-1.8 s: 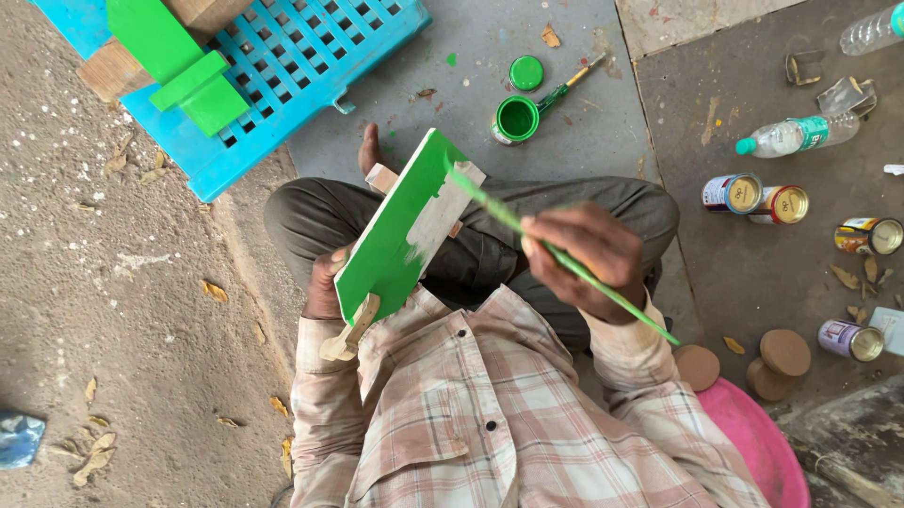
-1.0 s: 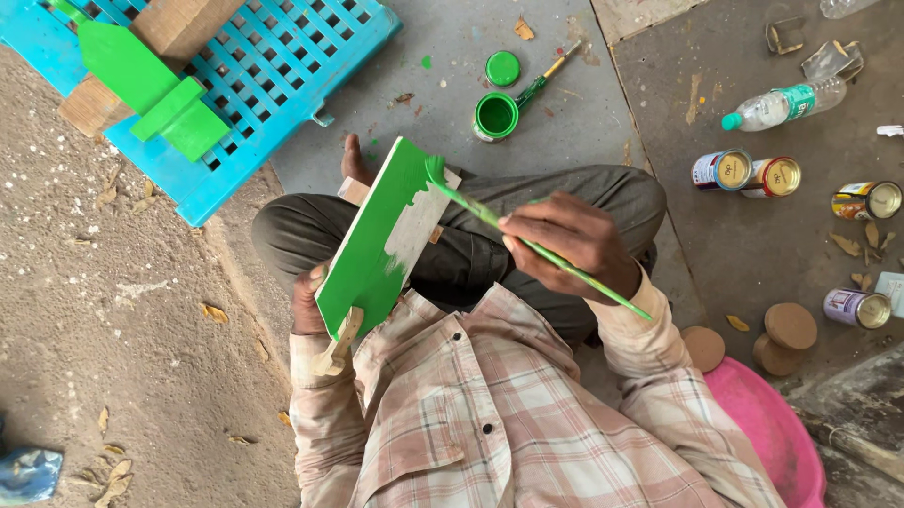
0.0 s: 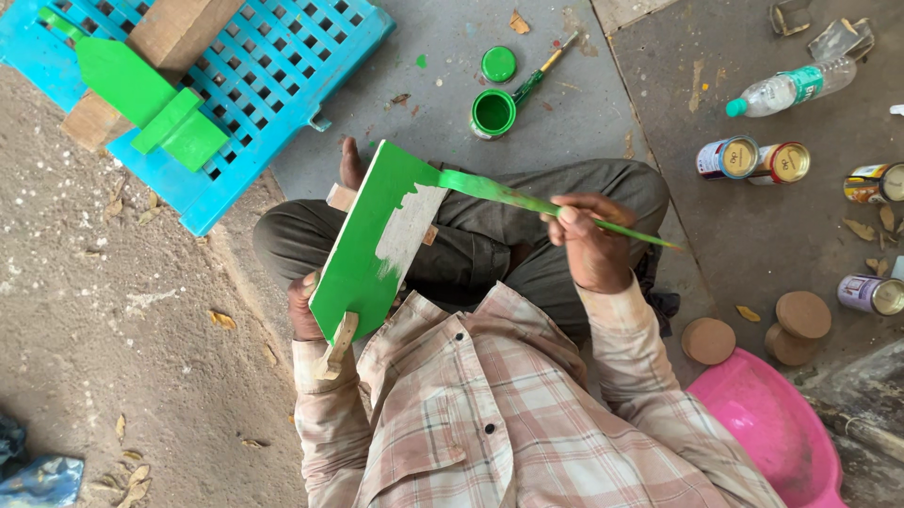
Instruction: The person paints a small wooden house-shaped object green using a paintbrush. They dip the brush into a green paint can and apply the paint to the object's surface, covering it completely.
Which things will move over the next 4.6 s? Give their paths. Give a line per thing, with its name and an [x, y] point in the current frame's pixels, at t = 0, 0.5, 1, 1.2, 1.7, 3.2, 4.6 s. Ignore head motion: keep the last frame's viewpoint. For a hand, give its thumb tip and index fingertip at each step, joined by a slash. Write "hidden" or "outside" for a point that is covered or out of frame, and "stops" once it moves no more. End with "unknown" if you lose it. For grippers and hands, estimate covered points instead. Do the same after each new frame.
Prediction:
wooden house-shaped board with base and peg: [374, 246] [375, 246] [376, 245] [378, 248] [382, 247] [394, 241] [401, 234]
long green paintbrush: [557, 212] [561, 237] [533, 270] [553, 275] [586, 206] [582, 223] [560, 214]
left hand: [308, 276]/[329, 273] [307, 281]/[335, 274] [308, 278]/[345, 269] [311, 285]/[347, 275] [315, 276]/[336, 273] [329, 271]/[355, 263] [338, 265]/[370, 254]
right hand: [566, 213]/[558, 204] [555, 233]/[549, 219] [510, 266]/[508, 251] [527, 279]/[521, 270] [567, 206]/[564, 193] [555, 216]/[558, 199] [535, 213]/[531, 196]

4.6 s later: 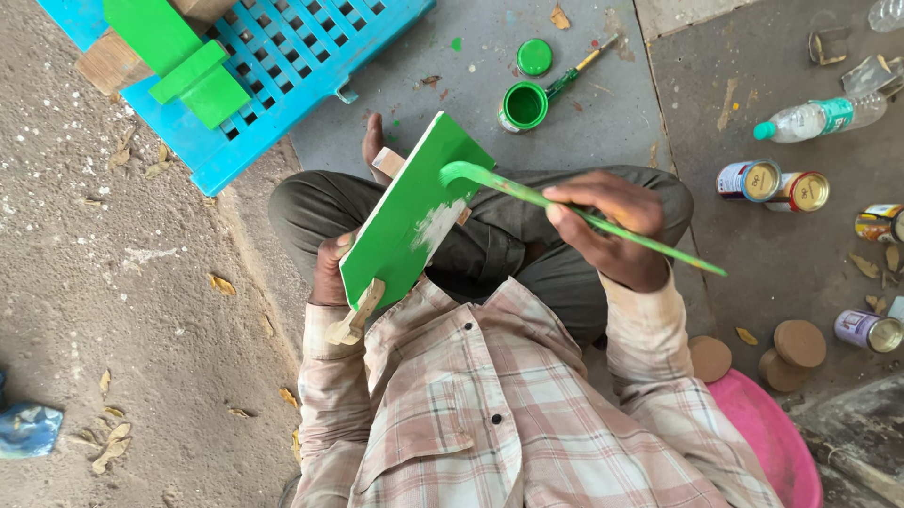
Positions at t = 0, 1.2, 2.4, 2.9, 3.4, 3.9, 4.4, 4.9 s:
wooden house-shaped board with base and peg: [411, 219] [371, 219] [412, 208] [415, 206] [412, 206] [418, 200] stops
long green paintbrush: [582, 216] [571, 133] [563, 236] [576, 256] [554, 282] [540, 310] [586, 257] [588, 251]
left hand: [344, 242]/[377, 235] [312, 242]/[373, 232] [340, 225]/[396, 227] [348, 225]/[400, 230] [345, 223]/[396, 225] [352, 214]/[395, 221] [357, 217]/[416, 222] [355, 223]/[413, 232]
right hand: [557, 212]/[555, 194] [554, 125]/[557, 123] [552, 240]/[544, 232] [547, 247]/[544, 234] [520, 273]/[517, 258] [506, 301]/[503, 296] [553, 251]/[548, 237] [555, 242]/[553, 234]

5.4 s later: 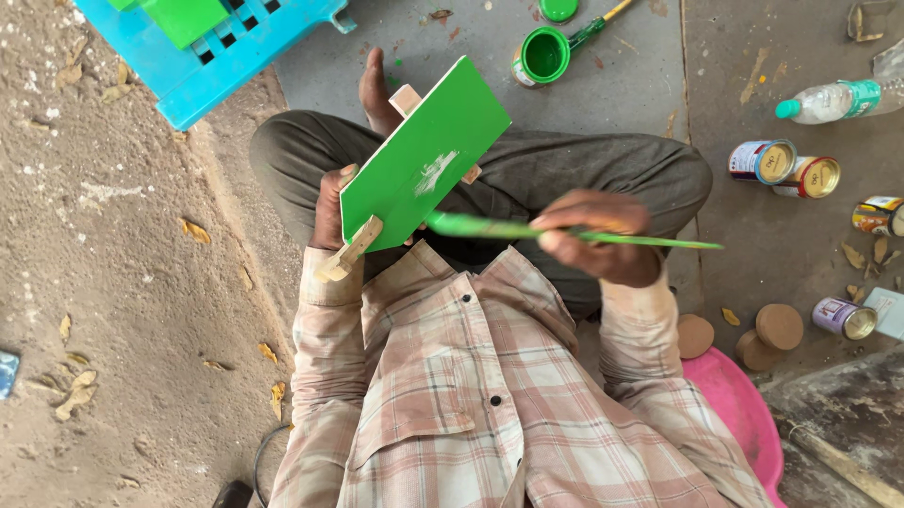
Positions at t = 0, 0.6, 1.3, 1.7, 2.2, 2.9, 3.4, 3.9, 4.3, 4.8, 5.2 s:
wooden house-shaped board with base and peg: [420, 157] [425, 164] [429, 165] [429, 166] [426, 165] [426, 164] [416, 157] [406, 129] [444, 125] [453, 118] [468, 124]
long green paintbrush: [573, 236] [539, 252] [532, 260] [584, 200] [561, 222] [564, 187] [636, 161] [561, 134] [542, 148] [557, 135] [581, 123]
left hand: [347, 167]/[406, 189] [352, 171]/[401, 190] [357, 181]/[394, 193] [355, 176]/[403, 196] [354, 173]/[403, 194] [352, 170]/[396, 184] [338, 166]/[398, 176] [323, 151]/[398, 153] [361, 151]/[437, 149] [364, 139]/[445, 140] [399, 139]/[453, 126]
right hand: [548, 236]/[540, 223] [510, 253]/[505, 237] [502, 253]/[500, 236] [562, 188]/[562, 174] [538, 230]/[533, 210] [537, 186]/[533, 168] [644, 175]/[646, 154] [555, 147]/[555, 128] [501, 155]/[535, 142] [501, 150]/[544, 138] [523, 143]/[564, 141]

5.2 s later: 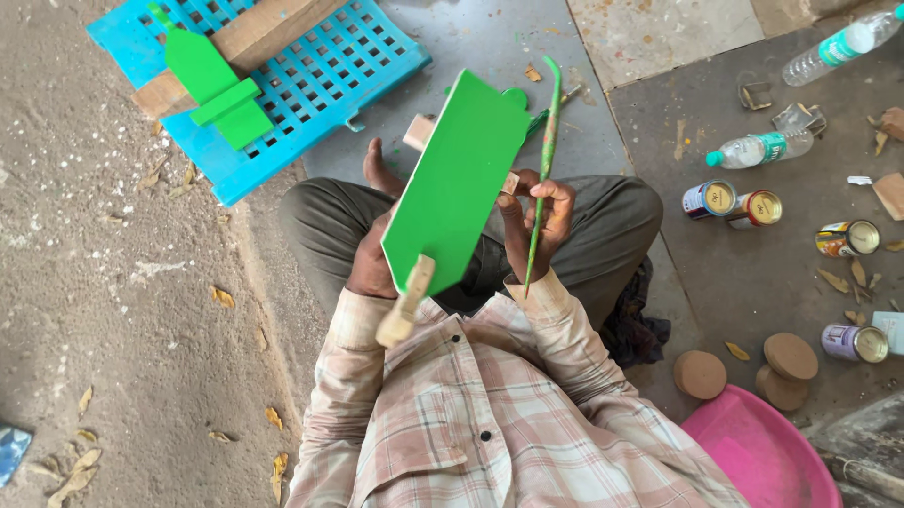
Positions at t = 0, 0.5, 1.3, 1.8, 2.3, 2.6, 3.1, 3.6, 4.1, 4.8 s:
wooden house-shaped board with base and peg: [453, 186] [434, 207] [460, 164] [479, 166] [450, 89] [412, 89] [391, 134] [397, 148] [395, 152] [404, 151]
long green paintbrush: [544, 176] [515, 184] [496, 152] [502, 166] [535, 181] [556, 177] [556, 189] [538, 194] [545, 195] [590, 200]
left hand: [398, 199]/[442, 191] [389, 193]/[388, 186] [477, 190]/[374, 151] [480, 180]/[394, 134] [432, 165]/[356, 91] [412, 190]/[318, 91] [381, 211]/[325, 114] [384, 225]/[342, 130] [385, 230]/[339, 135] [393, 230]/[348, 129]
right hand: [500, 199]/[533, 193] [486, 199]/[510, 184] [508, 212]/[507, 172] [485, 190]/[504, 170] [543, 168]/[524, 166] [570, 169]/[555, 160] [546, 177]/[542, 176] [525, 186]/[527, 182] [533, 187]/[535, 183] [580, 190]/[578, 187]

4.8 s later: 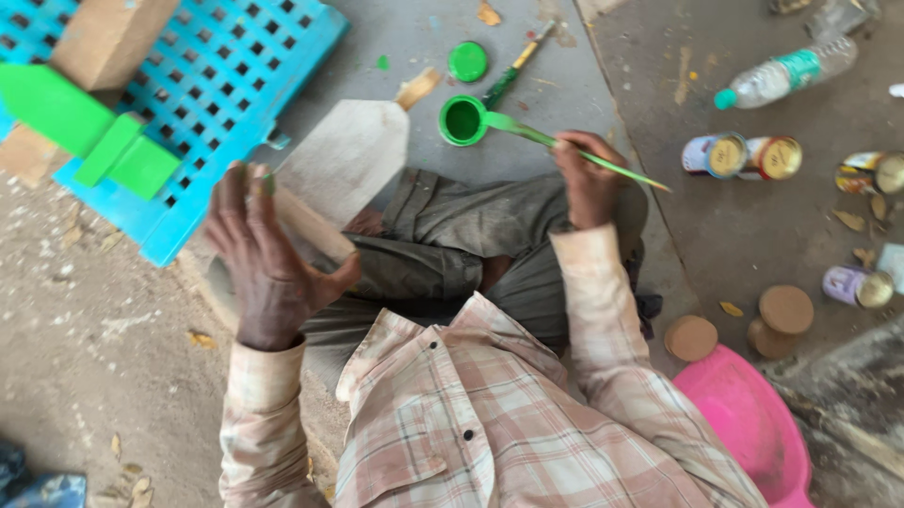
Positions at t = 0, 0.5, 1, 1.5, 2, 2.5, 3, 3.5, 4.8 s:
wooden house-shaped board with base and peg: [343, 164] [392, 169] [397, 171] [401, 170] [401, 172] [400, 176] [411, 198] stops
long green paintbrush: [576, 152] [502, 248] [476, 252] [472, 247] [470, 252] [478, 255] [484, 261] [499, 268] [516, 276]
left hand: [355, 246]/[265, 173] [390, 259]/[305, 182] [394, 271]/[308, 192] [392, 269]/[309, 194] [397, 274]/[304, 204] [388, 271]/[296, 223] [392, 288]/[291, 257] [382, 280]/[293, 267] [392, 290]/[292, 264]
right hand: [564, 142]/[561, 135] [508, 250]/[508, 237] [480, 251]/[478, 243] [471, 247]/[470, 237] [467, 252]/[466, 241] [481, 263]/[479, 252] [478, 269]/[472, 250] [491, 274]/[482, 254] [506, 274]/[500, 257]

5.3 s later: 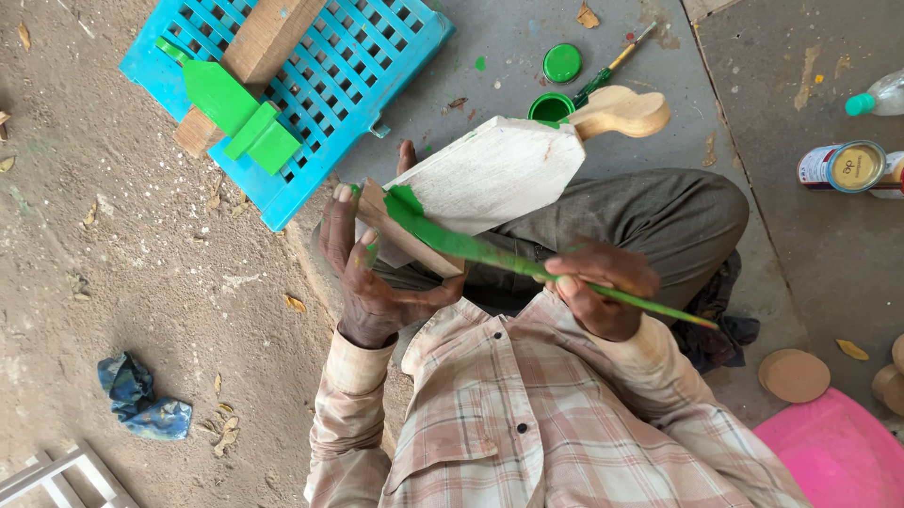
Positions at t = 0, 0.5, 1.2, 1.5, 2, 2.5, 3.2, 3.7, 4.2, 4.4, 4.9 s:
long green paintbrush: [551, 274] [563, 286] [569, 274] [574, 283] [563, 262] [586, 253] [593, 275] [610, 288] [614, 286] [623, 271] [638, 278]
left hand: [470, 272]/[367, 229] [469, 270]/[367, 229] [477, 270]/[374, 225] [472, 266]/[381, 216] [471, 264]/[392, 214] [471, 265]/[392, 207] [470, 259]/[395, 202] [471, 260]/[399, 202] [469, 263]/[398, 204] [464, 266]/[396, 204] [468, 268]/[405, 196]
right hand: [568, 275]/[558, 259] [583, 285]/[572, 268] [577, 282]/[570, 258] [572, 282]/[568, 269] [562, 268]/[560, 250] [573, 271]/[570, 249] [579, 271]/[575, 260] [586, 282]/[578, 270] [596, 283]/[588, 275] [610, 268]/[602, 256] [612, 272]/[604, 260]

